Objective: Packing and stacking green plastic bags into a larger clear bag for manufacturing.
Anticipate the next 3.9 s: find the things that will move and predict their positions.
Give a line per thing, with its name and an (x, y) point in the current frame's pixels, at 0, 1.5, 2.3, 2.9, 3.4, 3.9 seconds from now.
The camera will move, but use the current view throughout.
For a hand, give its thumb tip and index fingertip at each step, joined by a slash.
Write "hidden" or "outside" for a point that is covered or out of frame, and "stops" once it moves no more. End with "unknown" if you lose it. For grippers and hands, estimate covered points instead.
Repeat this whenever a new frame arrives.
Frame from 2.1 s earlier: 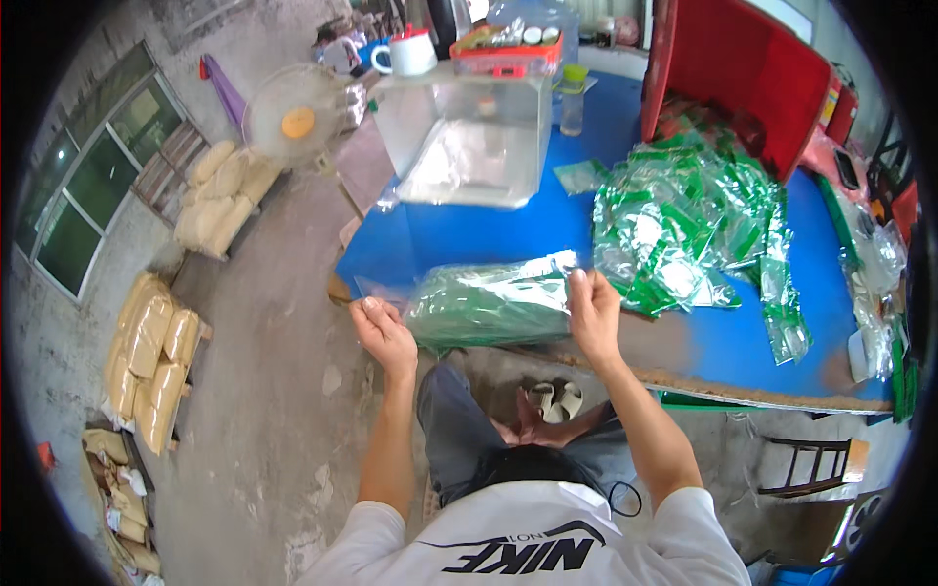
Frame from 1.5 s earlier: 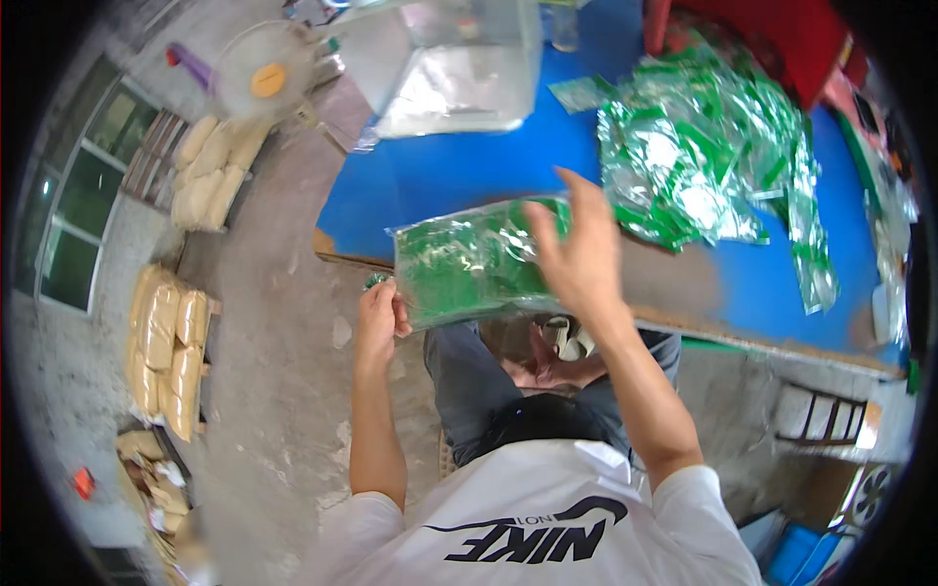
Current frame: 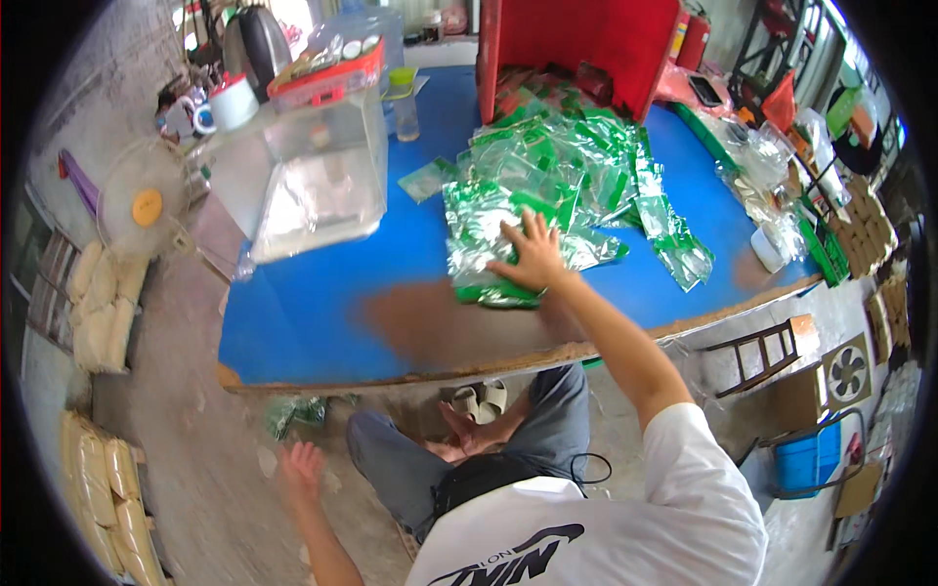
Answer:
thick stack of green bags: hidden (414, 389) (431, 400) (367, 390) (365, 397) (392, 400)
left hand: (277, 447)/(298, 441) (426, 402)/(421, 389) (429, 421)/(409, 399) (383, 406)/(378, 392) (376, 415)/(368, 399) (400, 421)/(401, 396)
right hand: (488, 268)/(505, 222) (468, 347)/(464, 310) (459, 343)/(464, 364) (400, 304)/(407, 305) (408, 310)/(377, 296) (423, 238)/(429, 246)

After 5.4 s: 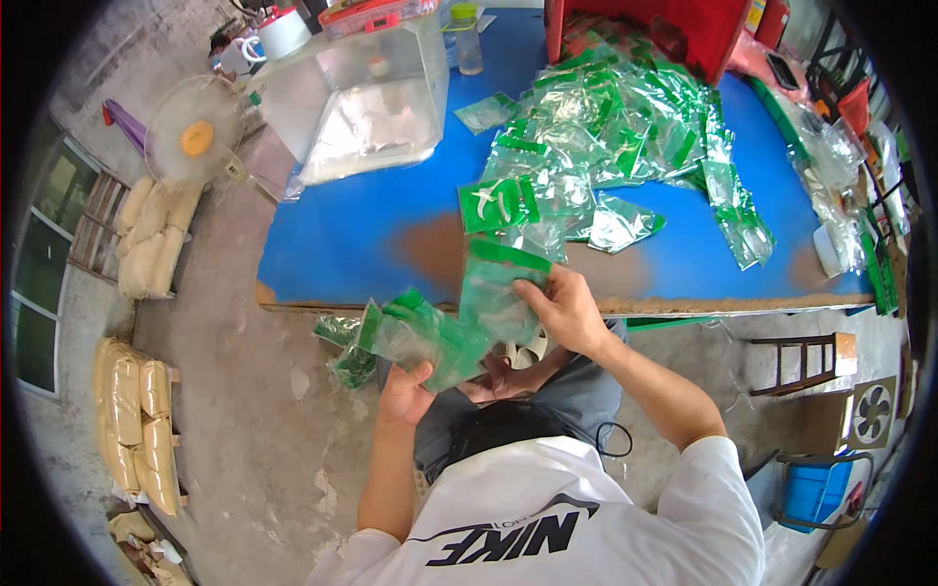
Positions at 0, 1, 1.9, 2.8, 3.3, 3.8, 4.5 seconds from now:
thick stack of green bags: (425, 340) (429, 323) (438, 339) (463, 347) (425, 325) (426, 319) (435, 331)
left hand: (426, 367)/(428, 329) (422, 356)/(424, 329) (435, 360)/(445, 337) (433, 353)/(456, 334) (430, 359)/(426, 328) (420, 355)/(414, 329) (432, 358)/(437, 332)
right hand: (518, 287)/(514, 275) (518, 296)/(534, 234) (491, 309)/(508, 253) (510, 381)/(474, 372) (487, 324)/(480, 304) (466, 274)/(468, 245) (515, 240)/(531, 216)

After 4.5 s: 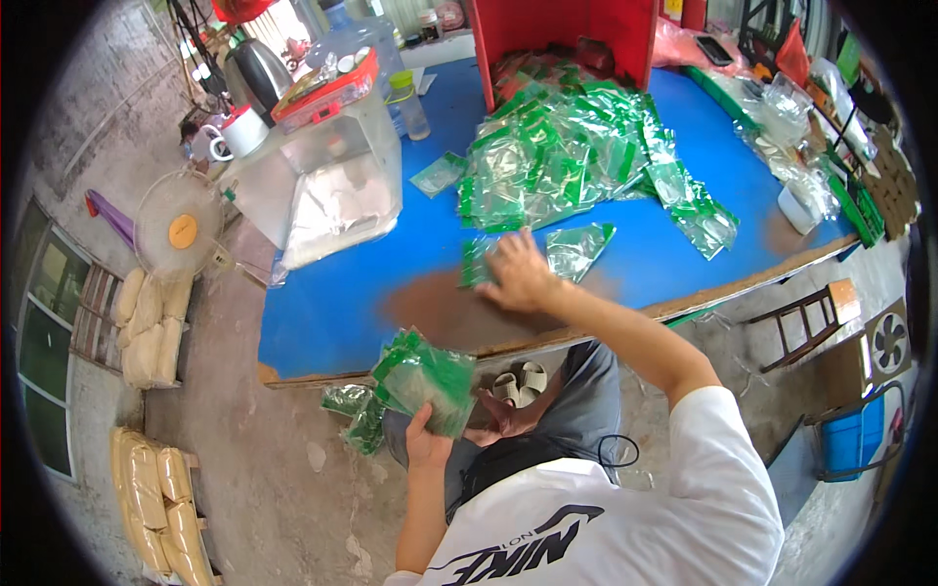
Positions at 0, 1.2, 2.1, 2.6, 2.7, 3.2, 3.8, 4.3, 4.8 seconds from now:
thick stack of green bags: (425, 381) (444, 369) (418, 382) (408, 380) (413, 373) (425, 379) (439, 364) (435, 373) (423, 390)
left hand: (426, 406)/(428, 382) (450, 396)/(452, 374) (422, 411)/(421, 387) (415, 406)/(415, 385) (416, 403)/(416, 381) (423, 410)/(421, 382) (438, 392)/(453, 368) (436, 406)/(444, 381) (415, 431)/(429, 399)
right hand: (482, 283)/(495, 258) (470, 402)/(451, 381) (488, 286)/(489, 243) (447, 349)/(433, 332) (469, 300)/(473, 275) (490, 266)/(499, 237) (494, 345)/(490, 356) (484, 360)/(469, 340) (480, 368)/(473, 340)

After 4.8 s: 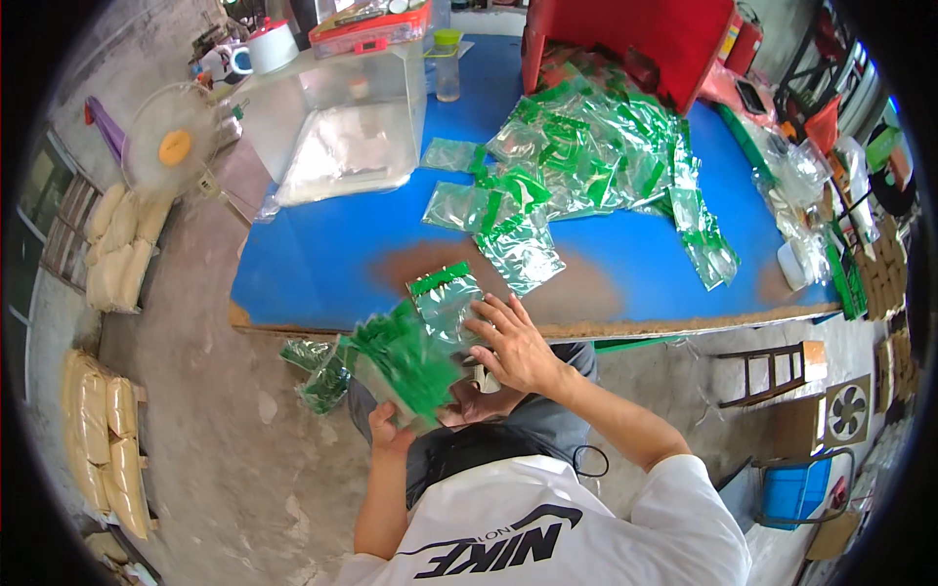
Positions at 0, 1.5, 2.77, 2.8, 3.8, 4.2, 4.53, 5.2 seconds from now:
thick stack of green bags: (403, 363) (386, 357) (392, 357) (398, 355) (453, 274) (470, 243) (469, 264) (474, 276)
left hand: (389, 406)/(407, 374) (367, 395)/(378, 364) (370, 397)/(387, 365) (372, 393)/(389, 361) (467, 305)/(417, 230) (455, 291)/(409, 248) (461, 308)/(404, 235) (473, 319)/(420, 242)
right hand: (474, 352)/(470, 322) (478, 237)/(503, 213) (508, 244)/(500, 221) (502, 250)/(493, 224) (462, 304)/(472, 240) (464, 265)/(476, 226) (493, 290)/(511, 222) (483, 302)/(486, 250)

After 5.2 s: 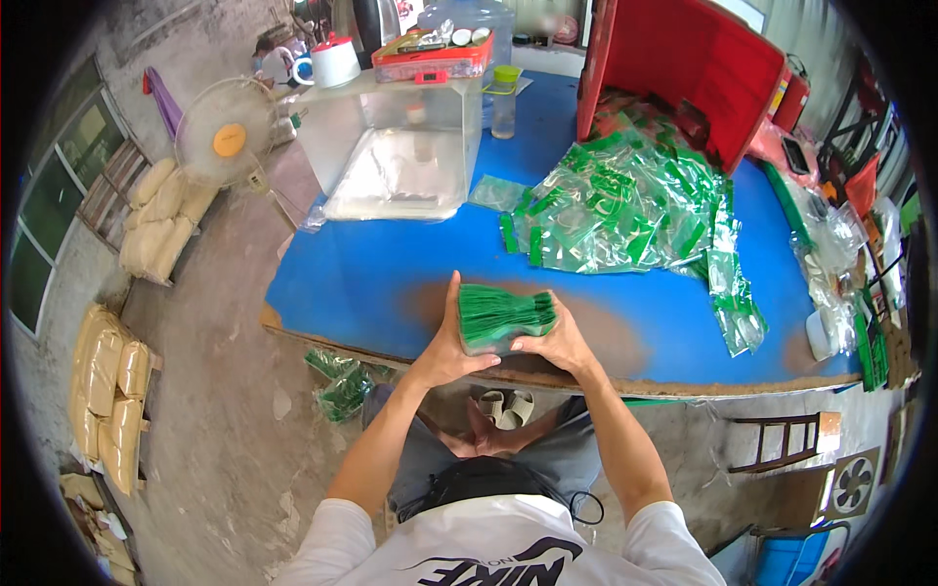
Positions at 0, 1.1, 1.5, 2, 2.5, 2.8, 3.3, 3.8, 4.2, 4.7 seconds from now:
thick stack of green bags: (504, 318) (514, 325) (594, 343) (589, 337) (587, 327) (586, 332) (542, 352) (568, 322) (574, 345) (576, 364)
large clear zip bag: hidden hidden (392, 179) (413, 175) (398, 235) (415, 272) (509, 297) (562, 325) (569, 340) (599, 347)
empty clear zip bag: hidden hidden hidden hidden (429, 251) (414, 264) (414, 264) (414, 264) (395, 224) hidden
left hand: (497, 359)/(456, 277) (467, 295)/(473, 268) (411, 197)/(397, 198) (395, 182)/(390, 197) (401, 256)/(382, 268) (420, 304)/(415, 295) (504, 289)/(496, 296) (546, 402)/(546, 396) (391, 249)/(367, 228) (646, 335)/(658, 328)
right hand: (509, 345)/(519, 294) (506, 340)/(517, 295) (630, 333)/(608, 317) (627, 328)/(603, 318) (621, 319)/(598, 311) (615, 321)/(590, 311) (543, 325)/(539, 319) (574, 297)/(565, 287) (578, 321)/(569, 308) (591, 328)/(596, 304)

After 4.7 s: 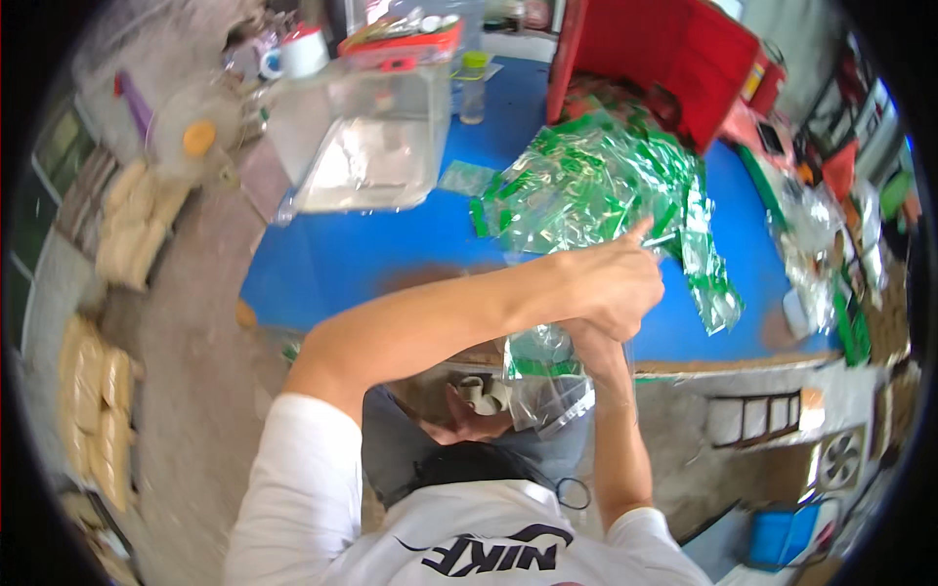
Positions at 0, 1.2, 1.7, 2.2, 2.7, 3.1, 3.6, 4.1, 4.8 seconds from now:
thick stack of green bags: (542, 349) (488, 361) (468, 315) (435, 314) (433, 311) (313, 277) stops
large clear zip bag: (564, 330) (516, 377) (497, 342) (449, 352) (446, 354) (322, 303) (327, 314) stops
small stack of green bags: hidden hidden hidden hidden hidden hidden (466, 363) (453, 364) (434, 370)
left hand: (611, 314)/(624, 306) (420, 318)/(459, 321) (408, 315)/(425, 310) (359, 287)/(326, 264) (449, 338)/(430, 293) (318, 306)/(305, 261) (470, 385)/(476, 380) (450, 378)/(455, 371) (434, 403)/(430, 378)
right hand: (555, 312)/(559, 287) (497, 300)/(471, 329) (536, 307)/(470, 304) (444, 413)/(427, 396) (504, 220)/(528, 178) (496, 279)/(527, 236) (505, 402)/(498, 367) (497, 315)/(489, 293) (504, 381)/(500, 341)

